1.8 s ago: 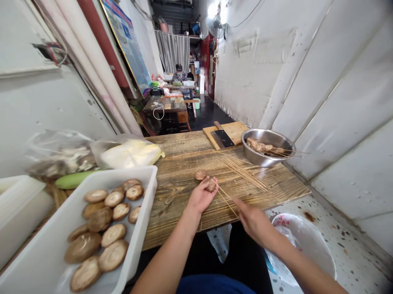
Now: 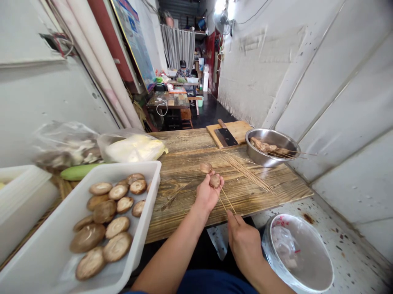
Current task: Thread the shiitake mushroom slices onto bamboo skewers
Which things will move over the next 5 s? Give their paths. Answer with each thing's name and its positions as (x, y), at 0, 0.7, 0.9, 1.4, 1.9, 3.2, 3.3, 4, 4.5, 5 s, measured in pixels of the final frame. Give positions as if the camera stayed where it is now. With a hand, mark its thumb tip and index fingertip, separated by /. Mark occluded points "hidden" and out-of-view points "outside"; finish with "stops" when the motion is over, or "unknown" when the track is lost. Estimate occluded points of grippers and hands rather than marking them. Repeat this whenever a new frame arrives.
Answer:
bamboo skewer with two shiitake mushrooms: (214, 180) (212, 177) (212, 177) (215, 180) (210, 186) (212, 189) (213, 190) (216, 193) (211, 191) (218, 201)
thin bamboo skewer: (223, 206) (221, 202) (219, 200) (221, 199) (220, 201) (220, 204) (220, 206) (221, 208) (221, 211) (224, 219)
left hand: (209, 174)/(213, 172) (208, 173)/(213, 171) (207, 173)/(213, 172) (210, 175)/(215, 175) (191, 170)/(205, 171) (195, 172)/(208, 171) (194, 173)/(208, 172) (202, 175)/(212, 176) (193, 173)/(206, 171) (196, 176)/(211, 173)
right hand: (236, 222)/(228, 212) (228, 216)/(223, 212) (227, 213)/(222, 210) (225, 209)/(219, 208) (228, 212)/(223, 212) (230, 219)/(223, 206) (231, 220)/(223, 207) (228, 219)/(221, 209) (231, 219)/(224, 217) (231, 230)/(223, 221)

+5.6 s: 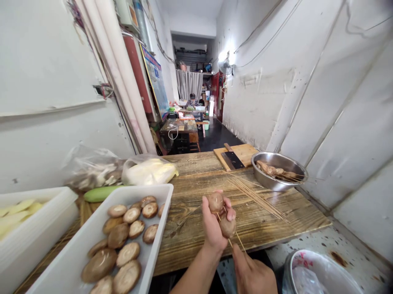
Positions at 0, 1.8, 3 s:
bamboo skewer with two shiitake mushrooms: (225, 223) (221, 215) (227, 204)
thin bamboo skewer: (231, 243) (226, 225) (236, 224)
left hand: (206, 195)/(221, 193) (205, 192)/(214, 194) (210, 184)/(218, 188)
right hand: (242, 259)/(230, 246) (234, 236)/(229, 232) (243, 228)/(239, 242)

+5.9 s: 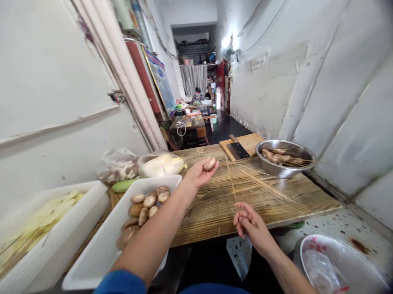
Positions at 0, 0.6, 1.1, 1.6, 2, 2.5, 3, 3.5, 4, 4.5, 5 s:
thin bamboo skewer: (233, 188) (242, 216) (254, 217) (239, 192) (249, 211) (244, 216) stops
large shiitake mushroom: (209, 164) (228, 182) (230, 187) (233, 191) (227, 188) (228, 187) (229, 189) (230, 189) (231, 189) stops
left hand: (209, 161)/(209, 156) (225, 179)/(230, 179) (232, 187)/(231, 185) (230, 184)/(238, 186) (224, 183)/(229, 181) (224, 182)/(228, 181) (224, 183)/(228, 181) (225, 184)/(230, 181) (228, 184)/(231, 182) stops
right hand: (238, 216)/(235, 207) (243, 224)/(242, 222) (249, 209)/(246, 203) (239, 201)/(236, 190) (251, 226)/(244, 215) (249, 233)/(241, 220) (248, 232)/(240, 223) (249, 231)/(241, 223) (249, 230)/(241, 224) (247, 229)/(238, 223) (244, 220)/(235, 218)

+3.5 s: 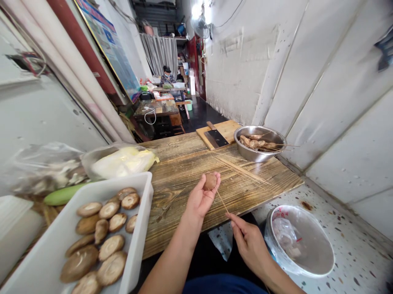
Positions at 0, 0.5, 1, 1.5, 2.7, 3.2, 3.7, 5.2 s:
thin bamboo skewer: (225, 207) (226, 208) (226, 210) (226, 209) (222, 203) (223, 203) (221, 205) (210, 208)
large shiitake mushroom: (210, 181) (212, 182) (212, 182) (213, 180) (208, 182) (210, 185) (207, 188) (190, 190)
left hand: (205, 176)/(210, 172) (208, 176)/(211, 173) (208, 176)/(212, 172) (209, 176)/(211, 172) (203, 176)/(208, 173) (208, 180)/(208, 177) (202, 181)/(204, 180) (185, 186)/(185, 184)
right hand: (232, 222)/(224, 214) (233, 221)/(224, 215) (231, 220)/(221, 216) (227, 213)/(218, 211) (221, 200)/(216, 200) (219, 198)/(215, 204) (216, 199)/(214, 203) (223, 183)/(227, 183)

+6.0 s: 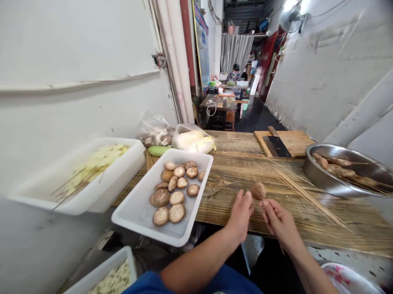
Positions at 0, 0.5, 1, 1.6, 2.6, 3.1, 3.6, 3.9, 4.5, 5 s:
thin bamboo skewer: (265, 208) (263, 214) (258, 230) (294, 238) (305, 250) (289, 245) stops
large shiitake mushroom: (259, 191) (257, 204) (250, 219) (286, 222) (299, 234) (283, 231) stops
small shiitake mushroom: (193, 190) (193, 179) (193, 169) (267, 174) (273, 186) (260, 184) (262, 185) stops
right hand: (263, 201)/(259, 206) (265, 216)/(259, 219) (262, 235)/(255, 243) (298, 238)/(286, 241) (312, 255)/(298, 255) (294, 248)/(285, 254) (295, 248)/(286, 256) (293, 247)/(286, 256) (295, 248)/(287, 256) (295, 247)/(289, 258)

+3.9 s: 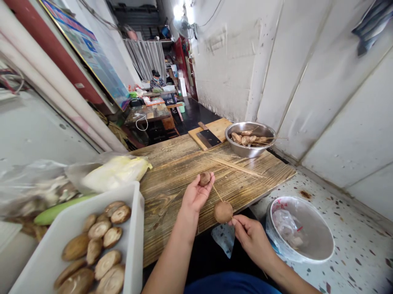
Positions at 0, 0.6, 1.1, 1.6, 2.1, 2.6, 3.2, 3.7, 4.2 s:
thin bamboo skewer: (230, 220) (230, 220) (230, 221) (229, 221) (229, 219) (226, 217) (224, 211) (222, 213) (220, 206)
large shiitake mushroom: (223, 212) (223, 212) (223, 212) (222, 213) (222, 211) (219, 209) (217, 203) (215, 205) (213, 199)
right hand: (231, 221)/(230, 231) (232, 221)/(230, 232) (232, 220)/(231, 233) (231, 220)/(232, 234) (231, 219)/(231, 231) (229, 217)/(227, 229) (226, 211)/(227, 223) (224, 212)/(226, 224) (223, 206)/(224, 218)

